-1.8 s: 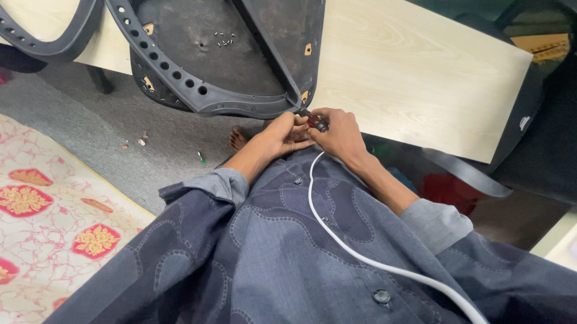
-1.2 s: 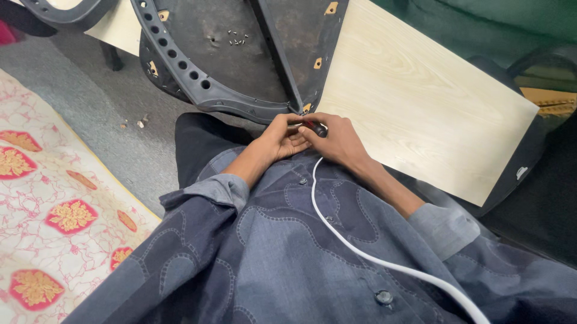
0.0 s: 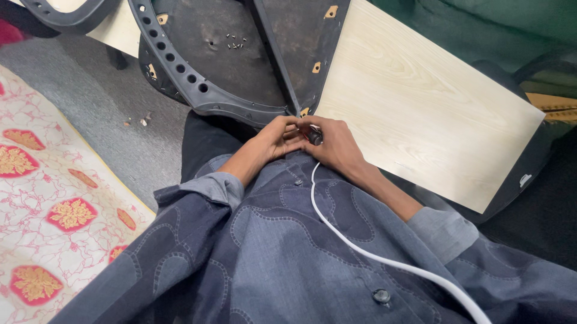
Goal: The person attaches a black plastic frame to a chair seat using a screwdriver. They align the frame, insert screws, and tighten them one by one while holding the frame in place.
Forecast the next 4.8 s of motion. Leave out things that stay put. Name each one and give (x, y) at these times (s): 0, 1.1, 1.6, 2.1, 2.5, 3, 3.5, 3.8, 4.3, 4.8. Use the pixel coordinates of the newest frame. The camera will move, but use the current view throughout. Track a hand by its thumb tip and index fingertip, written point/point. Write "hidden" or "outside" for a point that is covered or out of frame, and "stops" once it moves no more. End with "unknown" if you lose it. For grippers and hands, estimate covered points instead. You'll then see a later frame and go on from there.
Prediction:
red and black screwdriver: (311, 134) (312, 132) (314, 126) (316, 126) (310, 128) (308, 123) (312, 114) (310, 107) (309, 105) (314, 107)
left hand: (298, 120)/(303, 127) (295, 118)/(299, 128) (277, 125)/(272, 110) (269, 112)/(274, 111) (271, 110)/(277, 110) (260, 105)/(264, 104) (248, 80)/(254, 78) (231, 57)/(237, 55) (245, 39)/(248, 42) (213, 46)/(212, 45)
right hand: (303, 144)/(299, 122) (310, 143)/(303, 126) (317, 136)/(312, 120) (320, 136)/(320, 120) (314, 139)/(313, 123) (318, 136)/(316, 120) (315, 125)/(316, 107) (312, 118)/(315, 102) stops

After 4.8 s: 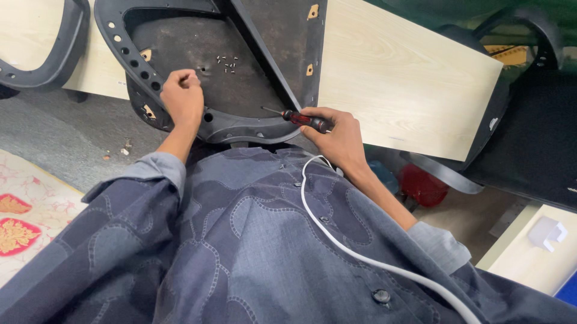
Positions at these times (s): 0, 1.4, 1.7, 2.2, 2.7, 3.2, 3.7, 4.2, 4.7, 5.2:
red and black screwdriver: (300, 119) (314, 140) (311, 146) (291, 145) (300, 137) (320, 108) (310, 121) (310, 123) (318, 105) (311, 114)
black plastic armrest frame with holes: (165, 97) (203, 116) (216, 118) (230, 120) (246, 115) (273, 105) (267, 59) (276, 70) (289, 77) (299, 83)
left hand: (193, 73)/(192, 72) (225, 132)/(230, 129) (235, 128)/(237, 134) (186, 87)/(127, 84) (161, 68)/(127, 69) (189, 110)/(182, 120) (214, 120)/(224, 122) (251, 128)/(254, 142) (266, 129)/(262, 111) (271, 136)/(274, 113)
right hand: (303, 129)/(304, 112) (320, 107)/(323, 116) (305, 113)/(309, 119) (274, 119)/(276, 126) (291, 112)/(297, 113) (308, 85)/(313, 90) (291, 100)/(293, 97) (293, 96)/(294, 106) (322, 89)/(321, 91) (306, 109)/(311, 102)

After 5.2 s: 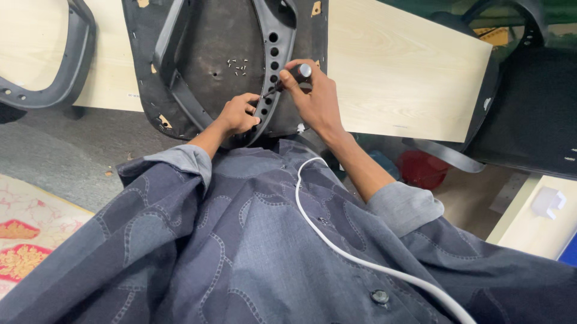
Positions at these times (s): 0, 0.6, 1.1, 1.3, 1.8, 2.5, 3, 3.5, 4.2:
red and black screwdriver: (288, 79) (293, 88) (295, 92) (295, 97) (292, 100) (283, 98) hidden hidden hidden
black plastic armrest frame with holes: (274, 52) (283, 52) (291, 48) (293, 54) (289, 62) (286, 55) stops
left hand: (257, 121)/(259, 98) (267, 123)/(266, 104) (275, 124)/(272, 113) (276, 127)/(273, 115) (268, 127)/(269, 113) (265, 125)/(266, 103) (264, 127)/(264, 104) stops
right hand: (282, 73)/(288, 69) (293, 94)/(290, 85) (305, 89)/(292, 83) (312, 95)/(293, 96) (289, 93)/(310, 98) (293, 97)/(288, 90) (282, 100)/(285, 89) (293, 87)/(301, 93) (278, 91)/(290, 94)

